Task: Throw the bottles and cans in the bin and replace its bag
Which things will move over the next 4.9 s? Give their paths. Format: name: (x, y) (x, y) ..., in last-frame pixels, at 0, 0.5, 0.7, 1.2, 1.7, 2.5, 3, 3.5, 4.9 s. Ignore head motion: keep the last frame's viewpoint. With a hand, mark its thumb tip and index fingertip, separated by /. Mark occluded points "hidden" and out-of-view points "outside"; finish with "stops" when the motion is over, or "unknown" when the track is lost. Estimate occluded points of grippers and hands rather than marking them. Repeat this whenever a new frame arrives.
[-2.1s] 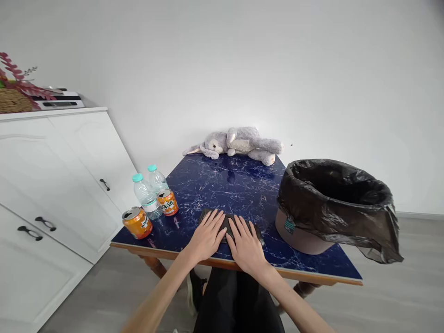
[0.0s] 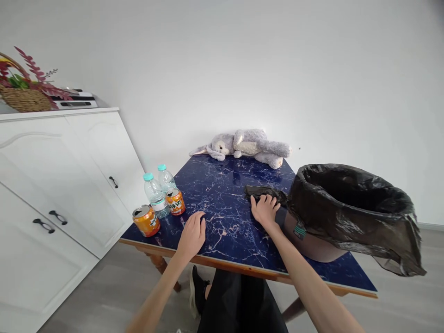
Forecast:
right hand: (255, 198)/(263, 198) (253, 198)/(262, 195) (253, 199)/(263, 192) (246, 233)/(250, 217) stops

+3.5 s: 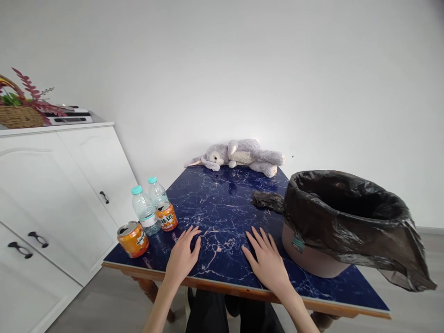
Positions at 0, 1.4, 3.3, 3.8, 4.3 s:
mauve plastic waste bin: (325, 245) (325, 245) (304, 241) (248, 236) (246, 237)
black bin liner bag: (352, 221) (352, 221) (322, 213) (252, 212) (251, 213)
left hand: (200, 239)/(202, 232) (200, 238)/(201, 230) (200, 239)/(202, 233) (201, 238)/(202, 232) (192, 232)/(196, 227)
right hand: (242, 249)/(246, 232) (250, 248)/(248, 239) (322, 248)/(317, 240) (280, 242)/(270, 234) (278, 243)/(270, 230)

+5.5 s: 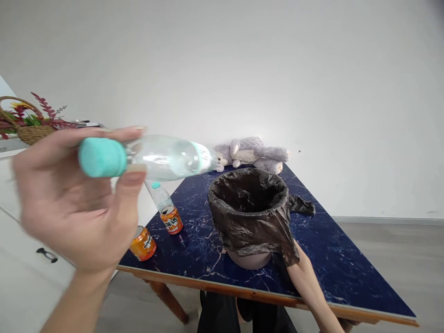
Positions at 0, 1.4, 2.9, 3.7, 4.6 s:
clear bottle with teal cap: (162, 199) (166, 161) (253, 204) stops
orange soda can: (171, 220) (171, 220) (205, 164) (252, 190) (252, 190)
orange soda can: (142, 244) (142, 244) (142, 244) (145, 243) (235, 198)
left hand: (144, 162)/(108, 126) (155, 161)/(149, 150) (208, 180)/(196, 150) (155, 232)/(150, 221) (215, 167)/(216, 154)

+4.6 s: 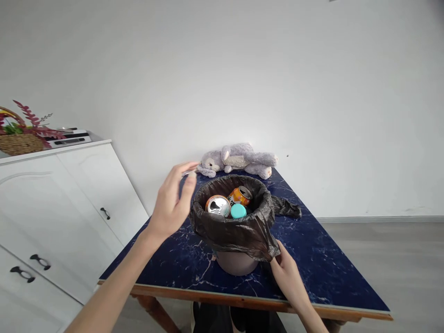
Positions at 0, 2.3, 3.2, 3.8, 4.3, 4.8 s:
black bin liner bag: (234, 228) (235, 216) (223, 199) (219, 199) (225, 213) (232, 197)
left hand: (197, 179)/(200, 165) (194, 218)/(202, 205) (228, 163)/(222, 161) (187, 137)/(202, 155) (229, 172)/(241, 148) (227, 190)/(222, 185)
right hand: (266, 248)/(263, 238) (273, 218)/(269, 201) (211, 176)/(225, 176) (224, 145)/(236, 160) (198, 193)/(197, 184) unknown

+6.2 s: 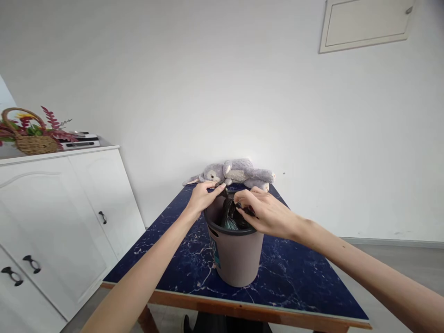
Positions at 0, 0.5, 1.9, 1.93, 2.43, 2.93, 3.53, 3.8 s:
black bin liner bag: (232, 214) (236, 215) (299, 169) (298, 175) (286, 229) (296, 235) (299, 244) (299, 244)
right hand: (241, 209)/(235, 206) (248, 211)/(245, 204) (331, 141)/(330, 142) (326, 147)/(327, 149) (305, 210)/(302, 210) (325, 235)/(318, 233) (323, 219)/(315, 213) (302, 210)/(297, 209)

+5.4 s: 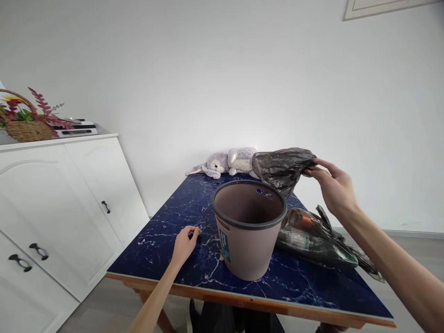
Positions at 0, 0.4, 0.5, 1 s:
folded black trash bag: (283, 168) (343, 238) (341, 248) (331, 290)
right hand: (312, 170)/(311, 161) (371, 226)/(357, 205) unknown

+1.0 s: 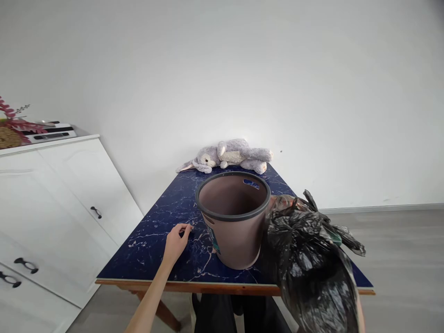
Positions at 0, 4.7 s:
folded black trash bag: (312, 273) (256, 308)
left hand: (190, 225)/(191, 228) (232, 320)/(237, 308)
right hand: (334, 257)/(303, 235) (289, 246)/(278, 237)

